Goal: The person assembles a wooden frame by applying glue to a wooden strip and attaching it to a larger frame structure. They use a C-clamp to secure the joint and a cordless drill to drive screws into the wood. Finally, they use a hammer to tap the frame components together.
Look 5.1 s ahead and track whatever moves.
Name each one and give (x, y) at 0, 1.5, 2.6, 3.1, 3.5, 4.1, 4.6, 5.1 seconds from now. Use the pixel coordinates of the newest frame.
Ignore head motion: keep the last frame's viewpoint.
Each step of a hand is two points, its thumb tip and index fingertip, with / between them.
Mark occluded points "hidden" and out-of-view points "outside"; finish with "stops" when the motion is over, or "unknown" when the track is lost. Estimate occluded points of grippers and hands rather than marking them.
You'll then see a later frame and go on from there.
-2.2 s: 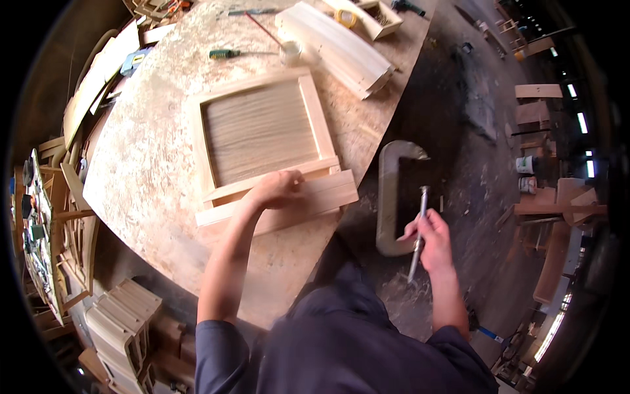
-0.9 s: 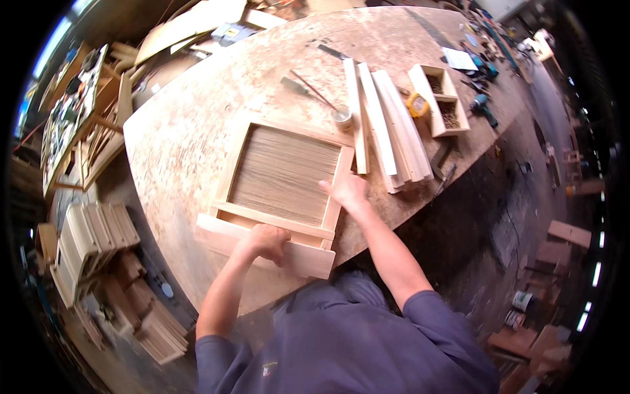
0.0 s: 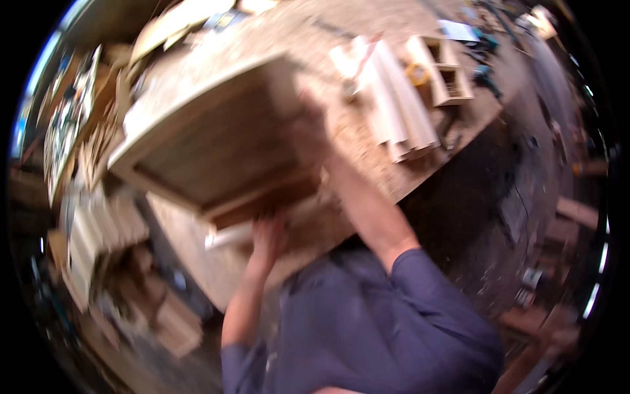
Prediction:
wooden panel frame: (222, 148) (247, 153) (232, 151) (218, 158) (225, 163) (209, 204) (223, 178) (253, 142)
teal cordless drill: (484, 78) (484, 78) (484, 78) (484, 78) (484, 78) (484, 78) (527, 96) (462, 134)
left hand: (284, 224)/(281, 212) (270, 217)/(264, 210) (305, 204)/(298, 198) (295, 204)/(292, 196) (292, 205)/(285, 199) (286, 229)/(276, 218) (303, 208)/(292, 202) (318, 195)/(301, 188)
right hand: (276, 121)/(283, 103) (335, 183)/(325, 175) (324, 188)/(329, 189) (321, 190)/(320, 181) (346, 173)/(345, 167) (489, 89)/(490, 83) (516, 105)/(518, 104) (465, 167)/(447, 144)

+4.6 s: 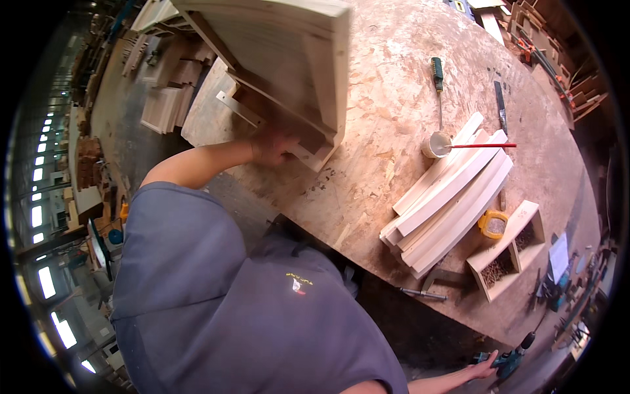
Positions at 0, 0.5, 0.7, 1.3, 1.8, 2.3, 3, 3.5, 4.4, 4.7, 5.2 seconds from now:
wooden panel frame: (281, 69) (330, 77) (332, 85) (345, 97) (346, 101) (353, 100) (355, 104) (351, 96) (359, 90) (369, 90) (339, 90)
teal cordless drill: (508, 362) (368, 294) (332, 187) (327, 148) (322, 138) (295, 135) (278, 123) (270, 119) (276, 127) (273, 131) (320, 143)
left hand: (293, 157)/(292, 143) (310, 166)/(309, 145) (313, 166)/(310, 147) (312, 172)/(309, 154) (312, 172)/(308, 154) (312, 173)/(309, 154) (309, 168)/(307, 157) (307, 158)/(306, 156) (310, 157)/(311, 153) (311, 161)/(321, 150) (294, 140)/(299, 123)
right hand: (497, 352)/(499, 354) (358, 321)/(390, 288) (326, 229)/(344, 204) (330, 194)/(341, 181) (327, 169)/(333, 132) (305, 176)/(321, 136) (281, 168)/(321, 134) (267, 164)/(312, 134) (298, 172)/(307, 133) (300, 172)/(306, 135) (298, 169)/(331, 136)

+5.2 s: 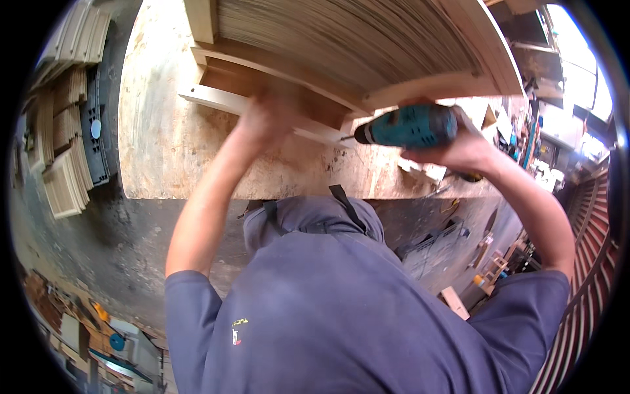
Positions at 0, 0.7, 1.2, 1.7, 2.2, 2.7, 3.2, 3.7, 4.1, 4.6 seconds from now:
wooden panel frame: (340, 54) (280, 59) (277, 74) (278, 76) (266, 190) (261, 187) (281, 32) (268, 17) (267, 13) (242, 43)
teal cordless drill: (411, 128) (412, 123) (420, 134) (426, 143) (427, 157) (427, 170) (428, 182) (379, 155) stops
left hand: (299, 122)/(301, 102) (295, 143)/(292, 135) (319, 141)/(319, 137) (328, 141)/(328, 137) (332, 136)/(332, 132) (334, 137)/(332, 130) (288, 135)/(288, 128) (265, 133)/(266, 122) (260, 131)/(258, 118) (252, 138)/(249, 127)
right hand: (408, 159)/(402, 114) (428, 147)/(411, 125) (431, 150)/(408, 117) (435, 155)/(431, 120) (433, 122)/(409, 134) (439, 165)/(403, 123) (427, 209)/(442, 159) (366, 154)/(370, 136) (334, 124)/(336, 119) (349, 130)/(349, 122)

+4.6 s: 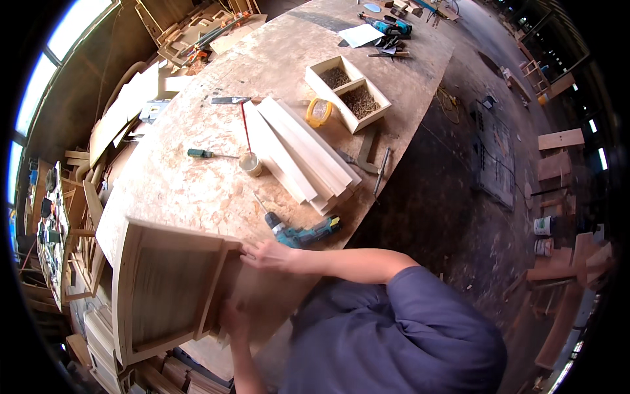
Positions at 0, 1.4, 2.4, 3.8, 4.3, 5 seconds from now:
wooden panel frame: (172, 291) (190, 284) (190, 260) stops
right hand: (253, 259)/(248, 255) (346, 77)/(345, 77) (333, 130)/(329, 130) (240, 291)/(240, 288) (265, 261)/(253, 254) (312, 252)/(292, 236)

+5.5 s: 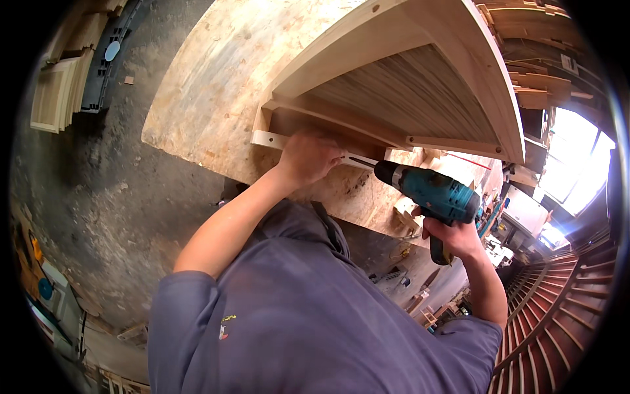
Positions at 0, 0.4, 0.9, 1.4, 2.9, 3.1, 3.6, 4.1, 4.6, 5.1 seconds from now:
wooden panel frame: (394, 98) (390, 96) (389, 100) (397, 120) (391, 98) (376, 98) (339, 41) (350, 60) (356, 59) (349, 45)
teal cordless drill: (435, 194) (430, 186) (425, 183) (421, 177) (421, 195) (425, 246) (378, 201) stops
left hand: (337, 160)/(341, 154) (338, 161)/(340, 154) (333, 158)/(333, 149) (325, 162)/(325, 159) (322, 155)/(325, 151) (314, 151)/(319, 145) (256, 135)/(268, 116) (279, 125)/(278, 120) (283, 136)/(280, 131) (272, 142)/(273, 135)
right hand: (426, 221)/(425, 209) (425, 215)/(419, 193) (430, 207)/(419, 163) (428, 201)/(407, 155) (434, 220)/(417, 173) (415, 274)/(427, 225) (370, 212)/(381, 196) (429, 137)/(429, 129) (421, 124)/(421, 116) (429, 145)/(431, 139)

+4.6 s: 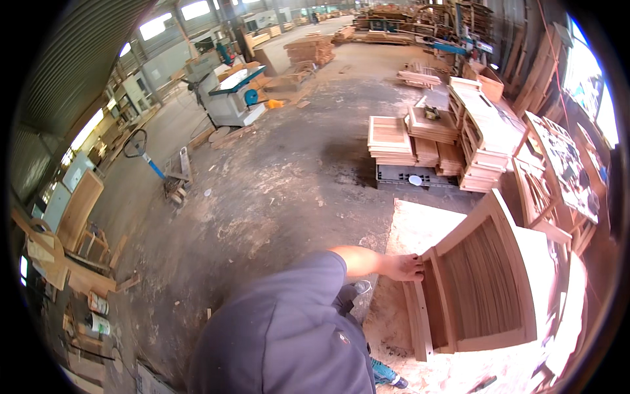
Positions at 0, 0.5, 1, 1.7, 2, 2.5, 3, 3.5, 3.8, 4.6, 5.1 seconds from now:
wooden panel frame: (477, 286) (480, 285) (477, 285) (478, 290) (476, 289) (477, 295) (472, 301) (471, 299) (472, 299) (459, 291) hidden
teal cordless drill: (384, 374) (384, 374) (384, 374) (384, 374) (384, 374) (384, 374) (384, 374) (384, 374) (378, 375) (444, 246) (447, 238)
left hand: (415, 279)/(418, 275) (407, 278)/(412, 276) (401, 275)/(413, 273) (400, 273)/(413, 273) (401, 274)/(411, 272) (401, 273)/(412, 271) (399, 275)/(432, 253) (398, 274)/(432, 254) (397, 272)/(431, 252) (404, 276)/(430, 259) unknown
right hand: (451, 386)/(458, 381) outside outside (420, 295)/(423, 294) (413, 277)/(417, 276) (407, 280)/(415, 274) (403, 294)/(414, 286) outside (349, 388)/outside (419, 290)/(434, 296) (426, 284)/(440, 286)

